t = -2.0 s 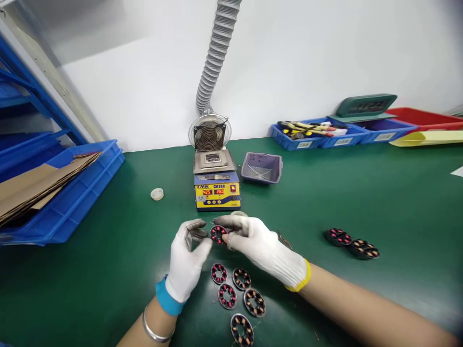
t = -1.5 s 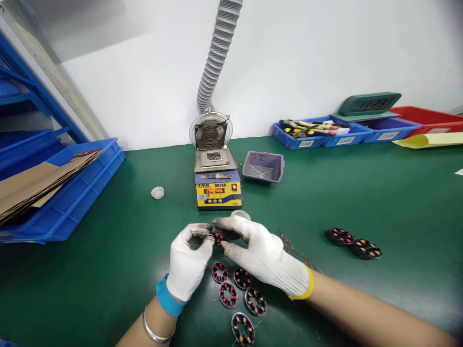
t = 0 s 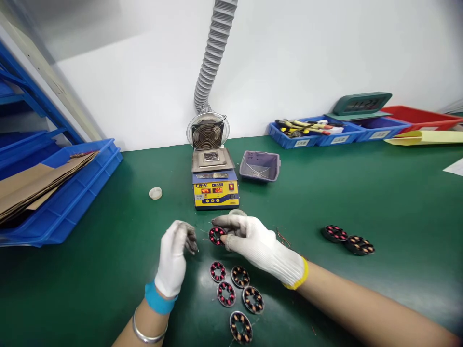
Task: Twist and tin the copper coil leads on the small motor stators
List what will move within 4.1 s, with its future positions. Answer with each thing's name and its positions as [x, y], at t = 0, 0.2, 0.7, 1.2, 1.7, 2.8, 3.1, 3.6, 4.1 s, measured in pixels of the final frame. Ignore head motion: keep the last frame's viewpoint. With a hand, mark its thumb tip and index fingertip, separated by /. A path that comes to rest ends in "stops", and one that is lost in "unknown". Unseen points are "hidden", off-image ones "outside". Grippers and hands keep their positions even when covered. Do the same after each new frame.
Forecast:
small stator with red coils: [217, 235] [217, 234] [225, 210] [215, 145] [212, 152] [230, 236] [222, 237] stops
left hand: [185, 224]/[193, 236] [206, 233]/[202, 243] [194, 217]/[193, 225] [196, 219]/[197, 226] [197, 221]/[199, 226] [221, 263]/[221, 227] [233, 257]/[222, 222] [238, 255]/[215, 222] [235, 251]/[234, 234]
right hand: [223, 241]/[210, 224] [223, 239]/[209, 223] [227, 213]/[219, 199] [216, 149]/[216, 142] [214, 154]/[214, 148] [229, 235]/[217, 217] [235, 241]/[220, 217] [240, 245]/[219, 228] [242, 246]/[221, 224]

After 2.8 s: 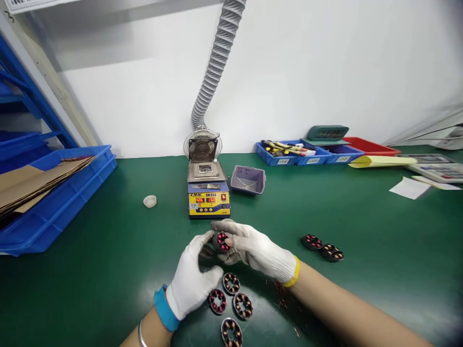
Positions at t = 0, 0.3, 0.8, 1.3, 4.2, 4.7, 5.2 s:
small stator with red coils: [223, 242] [217, 242] [218, 245] [219, 244] [142, 237] stops
left hand: [214, 268]/[215, 234] [226, 261]/[216, 230] [231, 259]/[209, 230] [228, 255]/[226, 241] [141, 228]/[134, 226] [134, 220]/[128, 228] [168, 222]/[161, 216]
right hand: [223, 240]/[211, 224] [227, 247]/[215, 224] [232, 249]/[215, 233] [234, 252]/[216, 230] unknown

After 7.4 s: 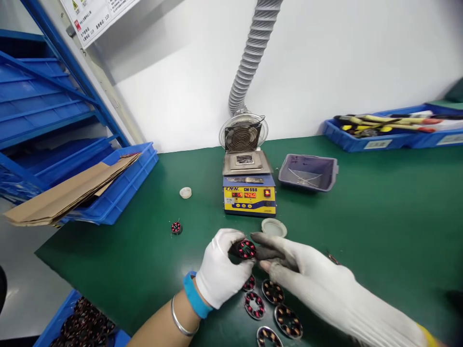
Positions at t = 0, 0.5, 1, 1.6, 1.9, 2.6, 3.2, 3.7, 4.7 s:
small stator with red coils: [245, 250] [254, 252] [256, 249] [258, 246] [257, 246] [260, 166] [233, 146] [237, 142] [213, 210]
left hand: [246, 258]/[246, 241] [250, 261]/[252, 241] [241, 247]/[240, 243] [243, 260]/[233, 265] [252, 264]/[243, 272] [236, 233]/[232, 245] [239, 236]/[238, 244] [240, 235]/[239, 242] [217, 216]/[217, 211]
right hand: [266, 264]/[251, 235] [267, 255]/[253, 232] [268, 251]/[257, 229] [266, 247]/[256, 227] [264, 248]/[257, 228] [263, 168]/[259, 158] [244, 153]/[238, 148] [248, 147]/[240, 142] [213, 211]/[211, 201]

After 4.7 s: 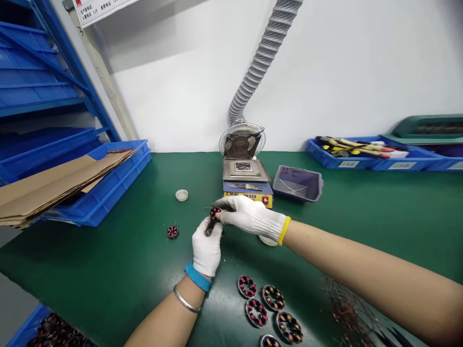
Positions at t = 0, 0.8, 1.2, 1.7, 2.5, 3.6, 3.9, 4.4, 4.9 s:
small stator with red coils: [216, 214] [243, 151] [257, 146] [253, 153] [256, 150] [268, 292] [274, 291] stops
small stator with copper coils: [442, 306] [442, 306] [442, 306] [442, 306] [442, 306] [442, 306] [452, 308] [247, 249] [246, 248]
left hand: [222, 221]/[219, 215] [234, 232]/[229, 220] [236, 233]/[231, 223] [237, 234]/[233, 225] [236, 234]/[234, 225] [281, 281]/[285, 281] [264, 258]/[265, 257] [260, 252]/[252, 243] [252, 254]/[243, 242]
right hand: [217, 215]/[213, 205] [247, 160]/[244, 153] [253, 146]/[255, 146] [248, 159]/[250, 157] [252, 156]/[254, 153] unknown

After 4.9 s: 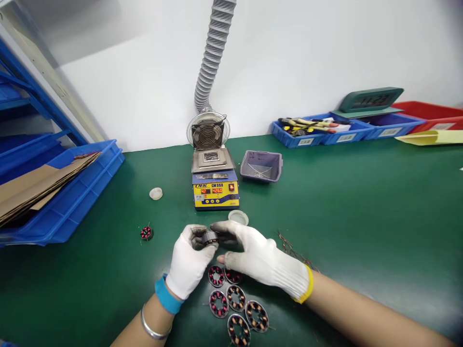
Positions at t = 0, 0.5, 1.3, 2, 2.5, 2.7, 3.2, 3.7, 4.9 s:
small stator with copper coils: [210, 238] [217, 239] [213, 240] [220, 233] [218, 232] [218, 230] [218, 234] [224, 196] [206, 140]
left hand: [215, 243]/[208, 232] [216, 246]/[211, 228] [215, 247]/[212, 227] [210, 249]/[211, 256] [226, 268]/[225, 256] [229, 269]/[219, 260] [205, 237]/[203, 254] [196, 224]/[198, 231] [209, 229]/[209, 230]
right hand: [219, 259]/[210, 227] [226, 243]/[213, 233] [227, 256]/[214, 222] [230, 236]/[220, 217] [221, 233]/[218, 219] [222, 232]/[218, 217] [222, 237]/[216, 217] [227, 196]/[225, 180] [208, 144]/[208, 138]

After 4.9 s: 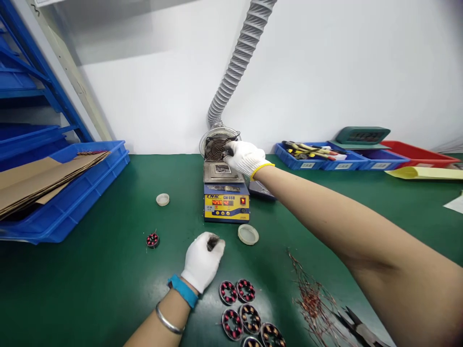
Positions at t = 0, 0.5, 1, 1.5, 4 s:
small stator with copper coils: [226, 152] [202, 199] [207, 226] [228, 161] [258, 290]
left hand: [221, 241]/[220, 243] [218, 235]/[205, 216] [209, 232]/[207, 218] [221, 242]/[217, 229] [163, 236]/[148, 238]
right hand: [224, 156]/[224, 150] [202, 197]/[201, 185] [207, 217]/[209, 222] [227, 164]/[228, 163] [271, 252]/[258, 238]

